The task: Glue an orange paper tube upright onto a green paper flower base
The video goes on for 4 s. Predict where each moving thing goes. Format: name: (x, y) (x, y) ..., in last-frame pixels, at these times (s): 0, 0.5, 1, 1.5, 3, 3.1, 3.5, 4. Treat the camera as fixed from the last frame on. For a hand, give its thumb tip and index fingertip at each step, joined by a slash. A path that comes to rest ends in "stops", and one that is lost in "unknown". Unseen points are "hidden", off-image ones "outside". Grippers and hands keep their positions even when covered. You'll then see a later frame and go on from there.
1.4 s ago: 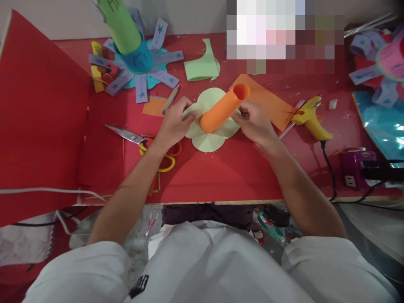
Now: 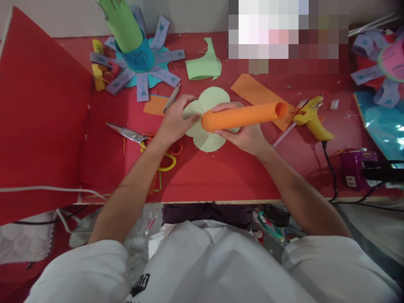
orange paper tube: (244, 116) (246, 124) (247, 123) (247, 123) (252, 123) (252, 126) (252, 132) (251, 136)
right hand: (212, 135)/(214, 113) (213, 139)/(217, 116) (214, 137)/(217, 116) (214, 138)/(217, 116) (219, 139)/(223, 117) (219, 140)/(224, 119) (219, 149)/(222, 123) (216, 148)/(218, 126)

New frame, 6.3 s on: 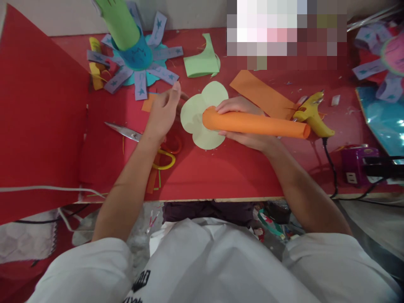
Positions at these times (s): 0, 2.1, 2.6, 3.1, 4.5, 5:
orange paper tube: (254, 125) (277, 103) (260, 100) (247, 98) hidden (241, 87)
green paper flower base: (202, 121) (206, 114) (232, 95) (262, 72) (247, 88) (233, 112)
right hand: (217, 135)/(218, 117) (227, 125)/(231, 103) unknown

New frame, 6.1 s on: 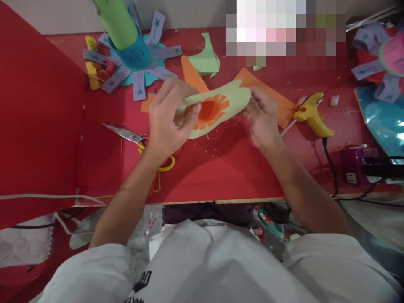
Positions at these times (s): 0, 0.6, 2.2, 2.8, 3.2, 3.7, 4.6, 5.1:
orange paper tube: (198, 82) (198, 72) (205, 85) (203, 85) stops
yellow hot glue gun: (311, 111) (312, 110) (301, 135) (251, 134) (252, 134) (260, 135) (253, 131) (254, 131)
left hand: (204, 106)/(198, 105) (201, 106)/(205, 108) (208, 109)/(206, 113) (206, 107)/(206, 114) (206, 108)/(206, 116) (209, 109)/(204, 116) (211, 116)/(204, 118) (212, 111)/(204, 119)
right hand: (244, 94)/(239, 103) (319, 118)/(319, 109) (274, 143)/(275, 136) (243, 143)/(244, 139) (243, 144)/(251, 142) (247, 147)/(257, 144) (242, 142)/(250, 140) (242, 141)/(251, 140)

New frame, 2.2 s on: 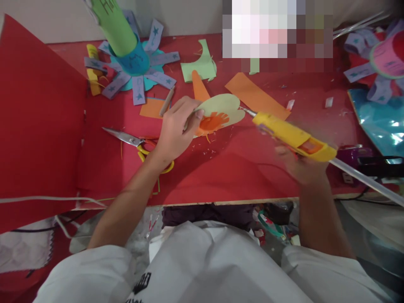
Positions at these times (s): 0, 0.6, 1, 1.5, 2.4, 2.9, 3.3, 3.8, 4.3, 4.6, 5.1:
yellow hot glue gun: (294, 137) (245, 137) (247, 137) (254, 138) (247, 134) (248, 134) (249, 131) (243, 134) (247, 130) (248, 137) (247, 139)
right hand: (270, 145)/(270, 137) (239, 145)/(240, 141) (239, 146)/(247, 144) (244, 149)/(253, 146) (238, 144)/(246, 142) (238, 143)/(247, 142) (239, 141)/(248, 141) (234, 144)/(241, 139) (237, 141)/(246, 138) (237, 146)/(246, 142) (239, 149)/(249, 147)

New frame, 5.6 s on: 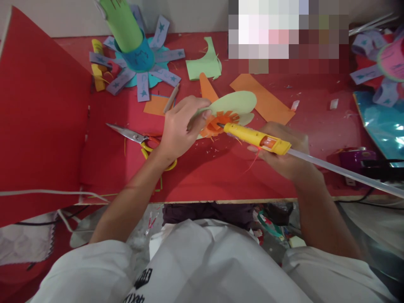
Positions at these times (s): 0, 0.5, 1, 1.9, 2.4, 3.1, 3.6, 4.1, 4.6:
yellow hot glue gun: (256, 139) (262, 138) (250, 135) (250, 133) (249, 136) (251, 138) (253, 138) (249, 140) (250, 137)
right hand: (246, 149)/(260, 149) (250, 149)/(255, 144) (239, 147)/(245, 139) (239, 143)/(245, 138) (237, 149)/(243, 140) (240, 148)/(253, 147) (241, 150)/(251, 147) (239, 150)/(243, 144) (239, 148)/(241, 140)

